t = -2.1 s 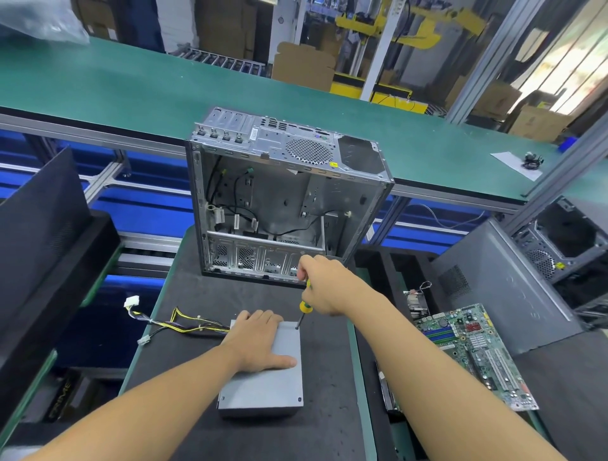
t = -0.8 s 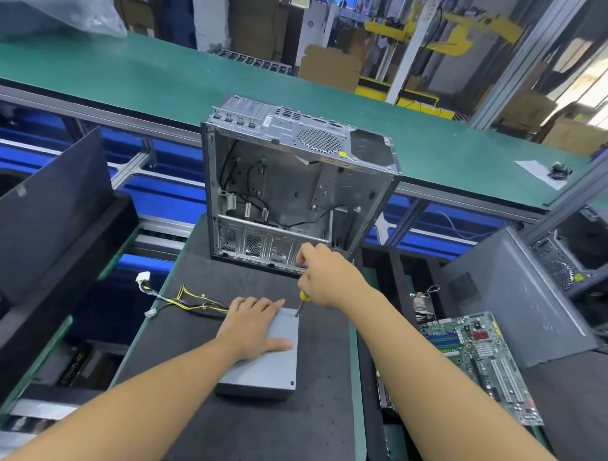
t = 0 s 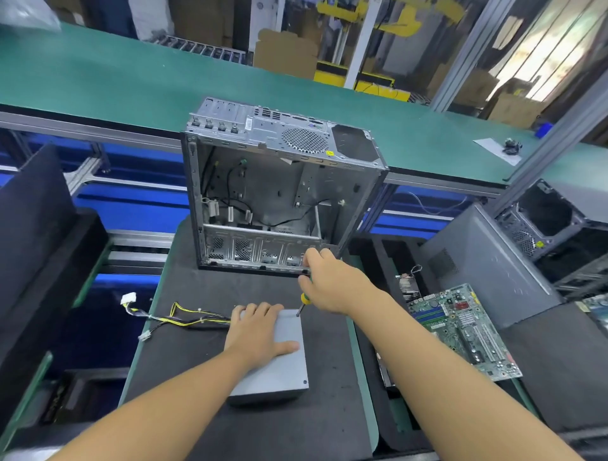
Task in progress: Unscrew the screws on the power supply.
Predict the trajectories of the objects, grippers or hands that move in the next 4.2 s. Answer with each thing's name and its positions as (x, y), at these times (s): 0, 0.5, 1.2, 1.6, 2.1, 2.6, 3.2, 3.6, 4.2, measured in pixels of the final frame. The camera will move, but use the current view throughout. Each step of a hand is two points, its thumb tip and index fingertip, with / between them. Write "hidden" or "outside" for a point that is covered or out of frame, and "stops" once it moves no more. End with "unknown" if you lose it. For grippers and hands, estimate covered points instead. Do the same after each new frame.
right hand: (303, 277)/(309, 269) (305, 286)/(308, 277) (303, 277)/(311, 275) (307, 283)/(308, 270) (306, 284)/(305, 273) (304, 273)/(300, 249) (304, 281)/(302, 268) (305, 271)/(302, 266) (305, 286)/(301, 271)

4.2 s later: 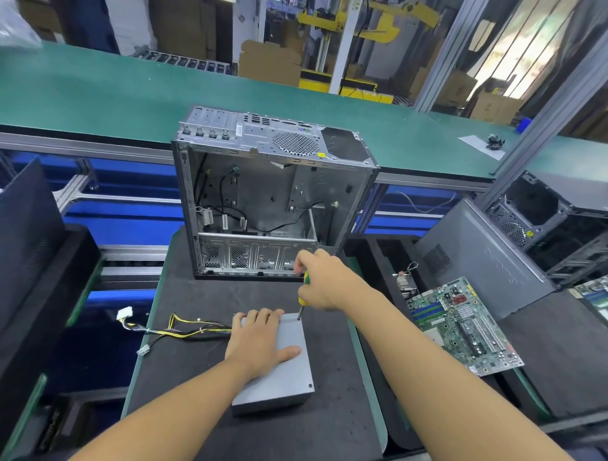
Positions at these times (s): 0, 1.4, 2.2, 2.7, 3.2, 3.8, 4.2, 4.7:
left hand: (299, 343)/(280, 306) (299, 344)/(280, 307) (299, 344)/(279, 307) (299, 344)/(279, 307) (299, 343)/(280, 308) (291, 323)/(297, 318) (294, 316)/(298, 316) (296, 311)/(295, 312)
right hand: (304, 287)/(300, 273) (300, 261)/(307, 264) (302, 272)/(303, 264) (299, 272)/(302, 267) (298, 274)/(302, 266) (290, 267)/(302, 258) (308, 284)/(304, 265) (313, 287)/(309, 270)

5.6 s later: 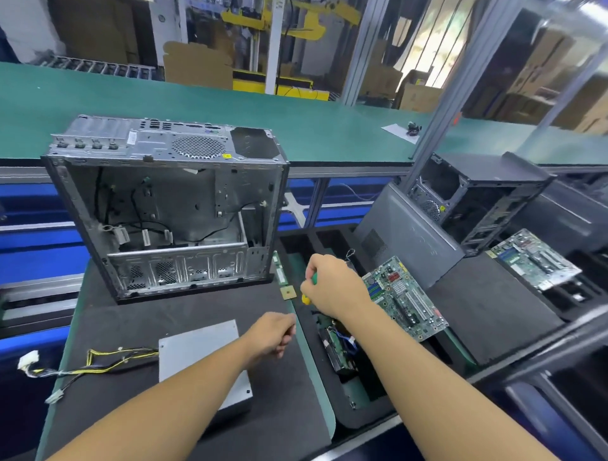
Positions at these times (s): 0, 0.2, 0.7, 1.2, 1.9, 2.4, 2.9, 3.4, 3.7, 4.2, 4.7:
yellow and green screwdriver: (307, 298) (357, 308) (413, 325) (414, 327) (309, 310) (240, 318) (244, 308) (230, 313) (234, 313) stops
gray power supply with cables: (203, 371) (203, 371) (203, 371) (203, 371) (203, 371) (207, 366) (192, 334) stops
left hand: (294, 317)/(290, 334) (338, 337)/(335, 346) (364, 357)/(373, 363) (366, 342)/(372, 348) (262, 412)/(275, 354) (241, 396)/(257, 349) (242, 338)/(245, 330) (237, 336)/(239, 333) (241, 337)/(240, 330) (242, 336)/(241, 335) (240, 337)/(242, 328)
right hand: (309, 280)/(310, 279) (359, 292)/(360, 290) (416, 306)/(415, 304) (418, 309)/(417, 306) (295, 272)/(310, 273) (224, 277)/(240, 280) (233, 274)/(246, 279) (218, 282)/(228, 284) (222, 283)/(231, 285) (226, 284)/(236, 284) (221, 296)/(239, 283)

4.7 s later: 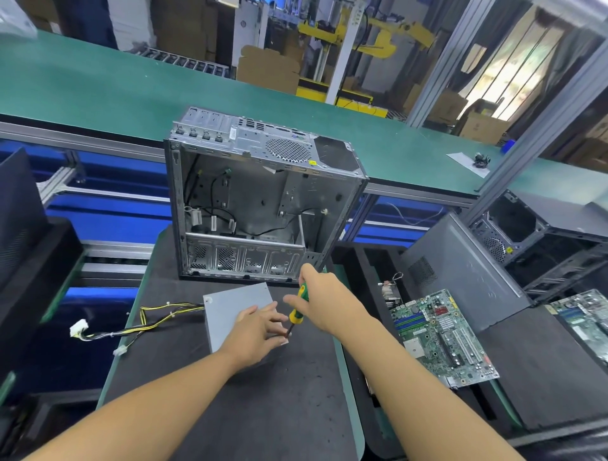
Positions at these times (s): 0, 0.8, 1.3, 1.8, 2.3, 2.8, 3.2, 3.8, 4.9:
left hand: (287, 336)/(289, 328) (281, 349)/(291, 319) (279, 348)/(281, 309) (279, 348)/(275, 305) stops
right hand: (285, 293)/(303, 285) (283, 292)/(308, 292) (297, 301)/(293, 301) (287, 289)/(298, 281) (280, 297)/(291, 286) (295, 297)/(287, 287) (285, 287)/(298, 288) (284, 283)/(290, 280) (283, 283)/(291, 280)

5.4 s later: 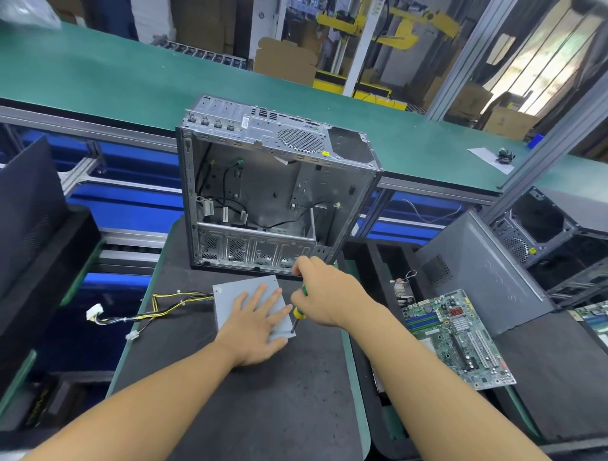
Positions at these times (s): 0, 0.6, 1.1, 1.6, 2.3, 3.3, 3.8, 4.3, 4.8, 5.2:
left hand: (286, 336)/(288, 302) (276, 338)/(294, 321) (275, 339)/(288, 309) (273, 340)/(290, 311) (275, 340)/(289, 310) (274, 339)/(289, 304) (274, 339)/(290, 307) (274, 339)/(289, 296) stops
right hand: (296, 286)/(298, 273) (294, 286)/(300, 275) (299, 293)/(297, 278) (301, 290)/(297, 276) (298, 292)/(301, 276) (304, 291)/(295, 279) (302, 284)/(303, 274) (302, 275)/(314, 272) (300, 289)/(303, 275) (300, 288)/(306, 277)

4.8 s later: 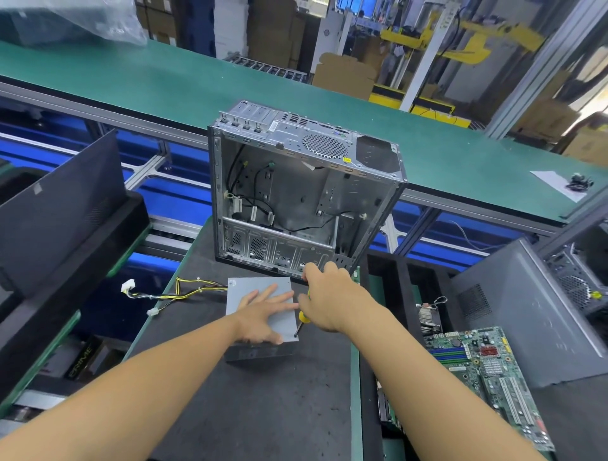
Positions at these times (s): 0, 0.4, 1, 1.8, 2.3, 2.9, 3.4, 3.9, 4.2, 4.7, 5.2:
left hand: (278, 340)/(299, 303) (278, 340)/(299, 304) (279, 339)/(298, 304) (279, 341)/(297, 330) stops
right hand: (302, 293)/(309, 279) (303, 291)/(312, 282) (300, 291)/(304, 282) (296, 288)/(308, 276) (306, 294)/(314, 281) (306, 301)/(312, 285) (309, 303)/(307, 285) (313, 302)/(309, 285) (298, 282)/(317, 281) (291, 281)/(314, 279) (292, 285)/(311, 277)

